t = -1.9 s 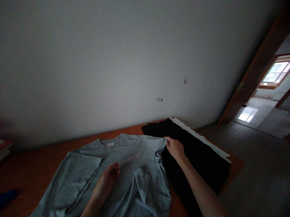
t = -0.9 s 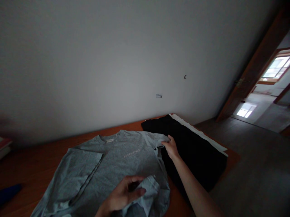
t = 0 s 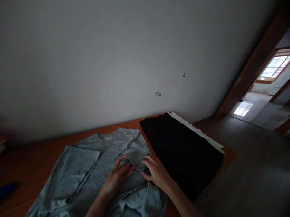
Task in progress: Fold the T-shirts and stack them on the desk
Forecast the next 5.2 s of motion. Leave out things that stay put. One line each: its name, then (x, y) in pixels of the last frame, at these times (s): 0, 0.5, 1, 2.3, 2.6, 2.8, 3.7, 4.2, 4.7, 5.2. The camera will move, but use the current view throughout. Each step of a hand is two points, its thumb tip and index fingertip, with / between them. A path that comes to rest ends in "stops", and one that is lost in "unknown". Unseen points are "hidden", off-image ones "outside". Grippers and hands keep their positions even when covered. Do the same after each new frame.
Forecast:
gray T-shirt: (102, 181) (102, 180) (105, 175) (116, 176) (111, 175) (109, 177) (105, 175) (111, 179) stops
left hand: (129, 164)/(128, 156) (128, 161)/(126, 160) (139, 135)/(139, 133) (135, 131)/(132, 132) unknown
right hand: (144, 173)/(141, 163) (145, 171)/(144, 168) (142, 177)/(143, 168) (147, 165)/(146, 161) (151, 163)/(147, 159) (152, 166)/(148, 159) (151, 168)/(147, 154) (146, 168)/(147, 157) (148, 164)/(148, 165) (149, 165)/(148, 166)

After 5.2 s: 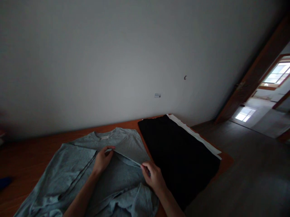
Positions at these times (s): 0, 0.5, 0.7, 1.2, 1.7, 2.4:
gray T-shirt: (103, 181) (103, 181) (103, 182) (105, 183) (92, 179) (102, 186)
left hand: (113, 150)/(114, 148) (112, 151)/(114, 148) (112, 152)/(115, 148) (119, 155)/(123, 151) (127, 169)/(126, 152) (121, 161)/(119, 150)
right hand: (143, 167)/(141, 168) (140, 169)/(139, 171) (138, 171)/(140, 175) (140, 172)/(138, 168) (132, 153)/(129, 147) (124, 158)/(129, 146)

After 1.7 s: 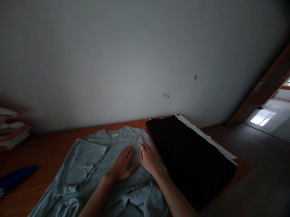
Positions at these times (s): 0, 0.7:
gray T-shirt: (105, 174) (113, 181)
left hand: (136, 166)/(135, 150) (131, 158)/(129, 148)
right hand: (142, 151)/(139, 145) (134, 156)/(138, 144)

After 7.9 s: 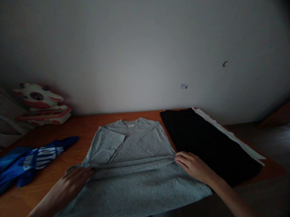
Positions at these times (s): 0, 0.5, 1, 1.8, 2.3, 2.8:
left hand: (81, 181)/(93, 176) (77, 190)/(86, 185) (110, 197)/(120, 183) (90, 172)/(90, 172) (75, 182)/(79, 180) (109, 182)/(113, 175)
right hand: (178, 161)/(174, 162) (180, 170)/(179, 171) (166, 186)/(159, 178) (180, 156)/(176, 156) (190, 164)/(187, 167) (165, 175)/(160, 170)

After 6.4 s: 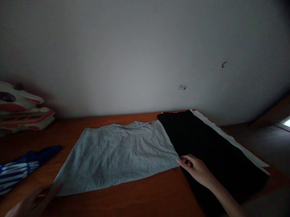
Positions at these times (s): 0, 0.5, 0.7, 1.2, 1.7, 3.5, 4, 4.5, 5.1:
gray T-shirt: (122, 154) (119, 169) (117, 182) (116, 189) (118, 181) (133, 166) (201, 157) (242, 146) (256, 165)
right hand: (179, 160)/(179, 162) (187, 164)/(192, 172) (193, 195)/(198, 195) (139, 158)/(135, 155) (141, 143)/(137, 138) (157, 148)/(159, 146) (191, 165)/(192, 166) (256, 155)/(264, 158) (175, 155)/(173, 149)

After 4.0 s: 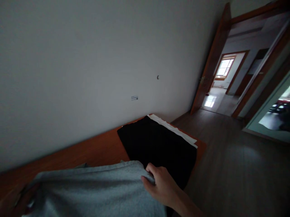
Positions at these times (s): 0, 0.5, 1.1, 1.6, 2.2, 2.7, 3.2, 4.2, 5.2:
gray T-shirt: (97, 193) (158, 147) (162, 163) (131, 204) stops
blue printed T-shirt: hidden hidden hidden hidden hidden outside (56, 214) outside outside
right hand: (144, 177)/(145, 177) (183, 140)/(188, 141) (134, 171)/(133, 165) (117, 186)/(119, 171) (117, 186)/(118, 176) (97, 181)/(98, 177) (71, 215)/(76, 188) (102, 166)/(110, 155) (121, 152)/(123, 150)

